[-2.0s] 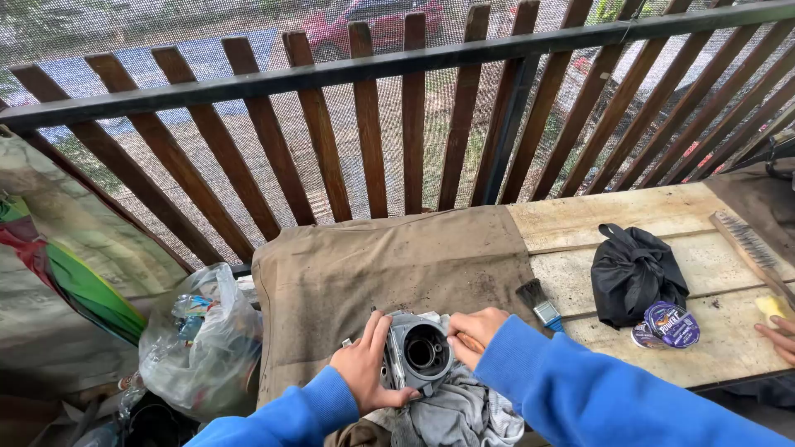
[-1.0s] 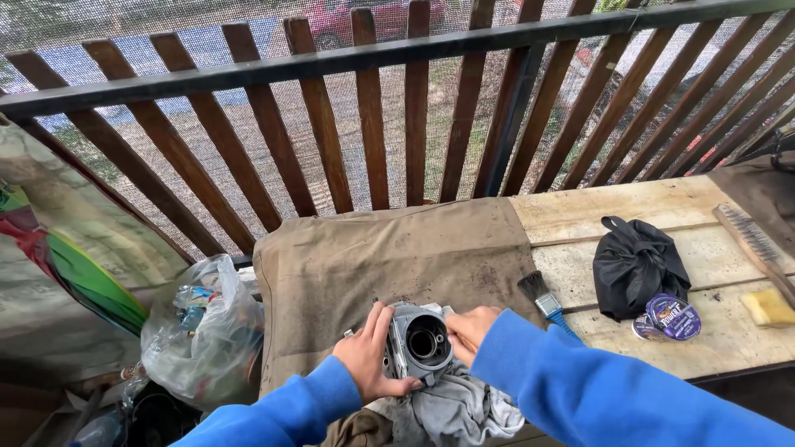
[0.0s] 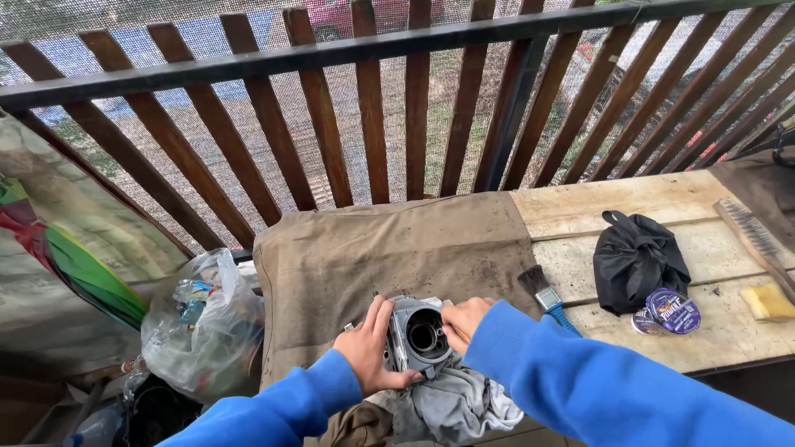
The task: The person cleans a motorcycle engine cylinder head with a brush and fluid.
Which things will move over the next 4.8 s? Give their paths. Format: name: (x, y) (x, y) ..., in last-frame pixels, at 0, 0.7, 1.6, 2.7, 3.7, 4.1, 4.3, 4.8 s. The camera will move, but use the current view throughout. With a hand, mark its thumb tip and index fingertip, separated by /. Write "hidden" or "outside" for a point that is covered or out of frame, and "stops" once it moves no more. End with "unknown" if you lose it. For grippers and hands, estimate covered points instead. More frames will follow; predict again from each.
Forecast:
right hand: (446, 328)/(449, 324) (441, 329)/(445, 322) (449, 343)/(452, 338) (452, 341)/(459, 334) (449, 336)/(453, 328) (449, 340)/(451, 332) (452, 345)/(454, 338) (456, 347)/(457, 338)

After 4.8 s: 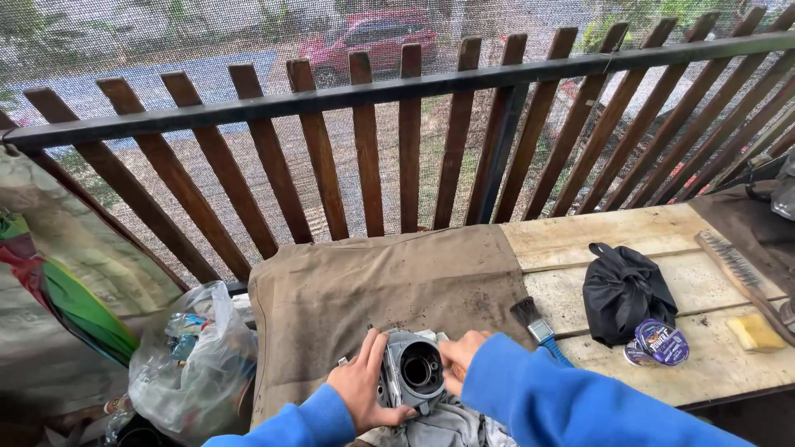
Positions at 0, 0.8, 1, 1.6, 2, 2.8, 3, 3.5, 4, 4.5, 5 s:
right hand: (447, 376)/(448, 367) (445, 372)/(448, 361) (442, 365)/(445, 352) (444, 374)/(447, 362) (437, 367)/(439, 353) (441, 364)/(443, 354) (440, 367)/(443, 360) (445, 372)/(447, 364) stops

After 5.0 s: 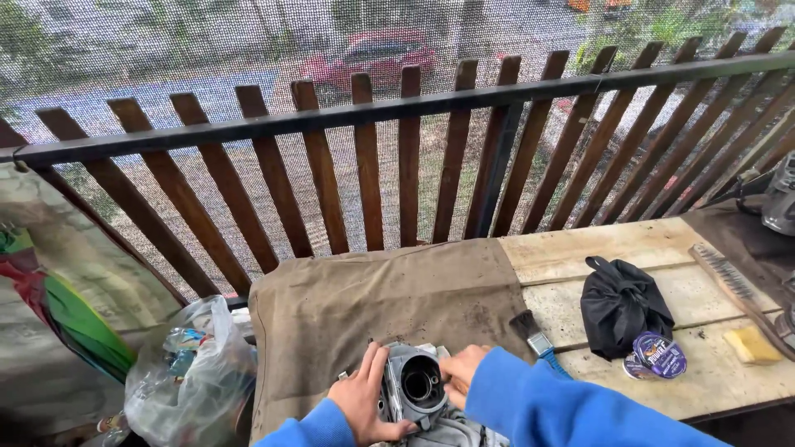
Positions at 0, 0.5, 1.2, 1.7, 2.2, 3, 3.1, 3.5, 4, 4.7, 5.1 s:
small knife with orange-brown handle: (448, 381) (448, 383) (448, 365) (445, 375) (444, 376) (447, 371) (444, 366) (452, 379) (440, 377) (443, 381) (447, 387)
right hand: (448, 388)/(446, 381) (446, 394)/(447, 389) (440, 373)/(443, 364) (439, 381)/(443, 376) (440, 388)/(444, 382) (441, 378)/(446, 370) (440, 375)/(442, 362) (446, 386)/(449, 377) (437, 392)/(426, 379) (455, 376)/(454, 370) (465, 385)/(464, 382)

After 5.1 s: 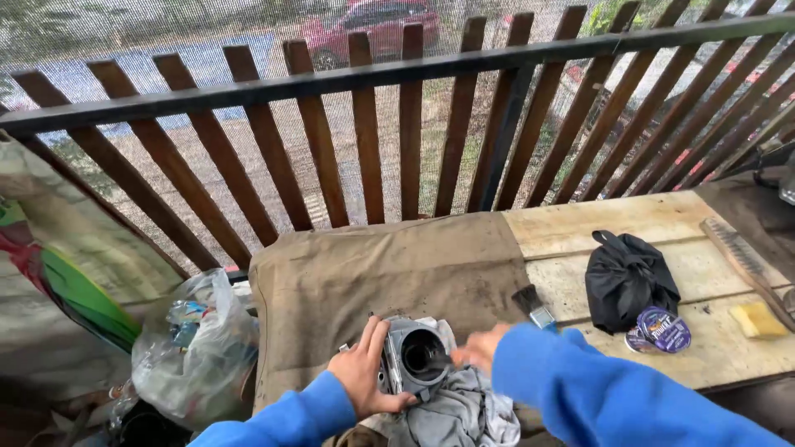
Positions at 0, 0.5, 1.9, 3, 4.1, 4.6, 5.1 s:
right hand: (470, 357)/(469, 354) (469, 345)/(468, 346) (472, 343)/(468, 356) (473, 351)/(476, 351) (473, 356)/(479, 356) (464, 352)/(478, 351) (470, 349)/(452, 344)

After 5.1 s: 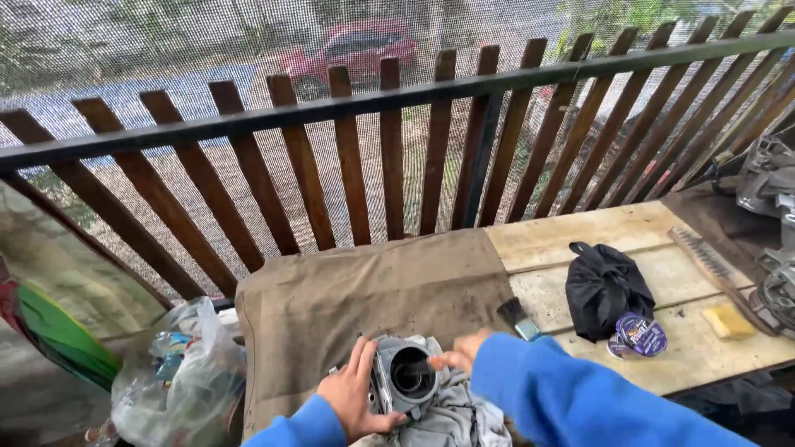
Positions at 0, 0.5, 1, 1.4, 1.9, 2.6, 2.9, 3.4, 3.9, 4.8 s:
small knife with orange-brown handle: (434, 363) (436, 355) (437, 365) (423, 352) (424, 354) (469, 303) (436, 297) stops
blue-handled paintbrush: (525, 328) (525, 328) (525, 328) (525, 328) (525, 328) (525, 328) (521, 331) (437, 364) hidden hidden
right hand: (456, 363)/(439, 359) (455, 348)/(463, 351) (462, 365)/(486, 368) (456, 347)/(466, 348) (448, 348)/(465, 351) (499, 310)/(489, 317) (536, 347)/(545, 331) (475, 370)/(458, 360) (438, 356)/(435, 346) (445, 350)/(444, 348)

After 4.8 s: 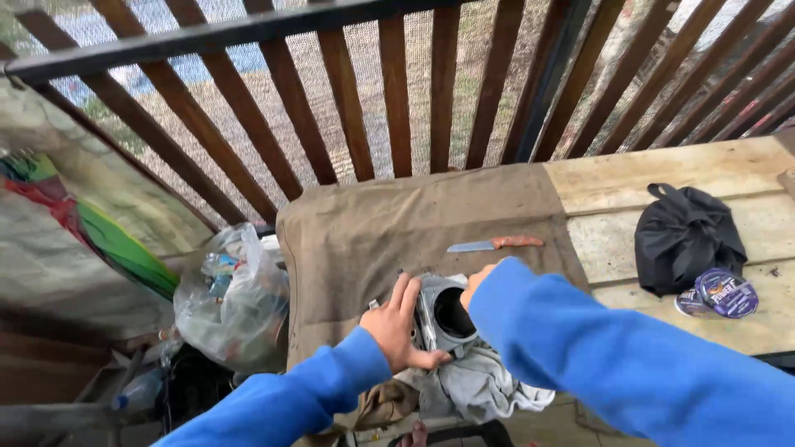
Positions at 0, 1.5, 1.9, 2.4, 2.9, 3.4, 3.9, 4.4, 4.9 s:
blue-handled paintbrush: hidden (524, 275) (517, 297) (508, 298) (504, 289) (496, 301) (509, 311) (576, 273) (616, 285)
left hand: (444, 360)/(413, 279) outside/(559, 430) (443, 361)/(429, 266) (446, 358)/(431, 270) (445, 358)/(426, 270) (446, 358)/(426, 275) (446, 360)/(426, 275) (402, 194)/(369, 165) (312, 45)/(285, 45)
right hand: (500, 302)/(498, 299) (528, 237)/(532, 219) (488, 285)/(490, 273) (475, 308)/(478, 301) (476, 294)/(476, 295) (475, 299)/(474, 301) (483, 307)/(475, 303) (459, 269)/(456, 257) (437, 358)/(419, 351)

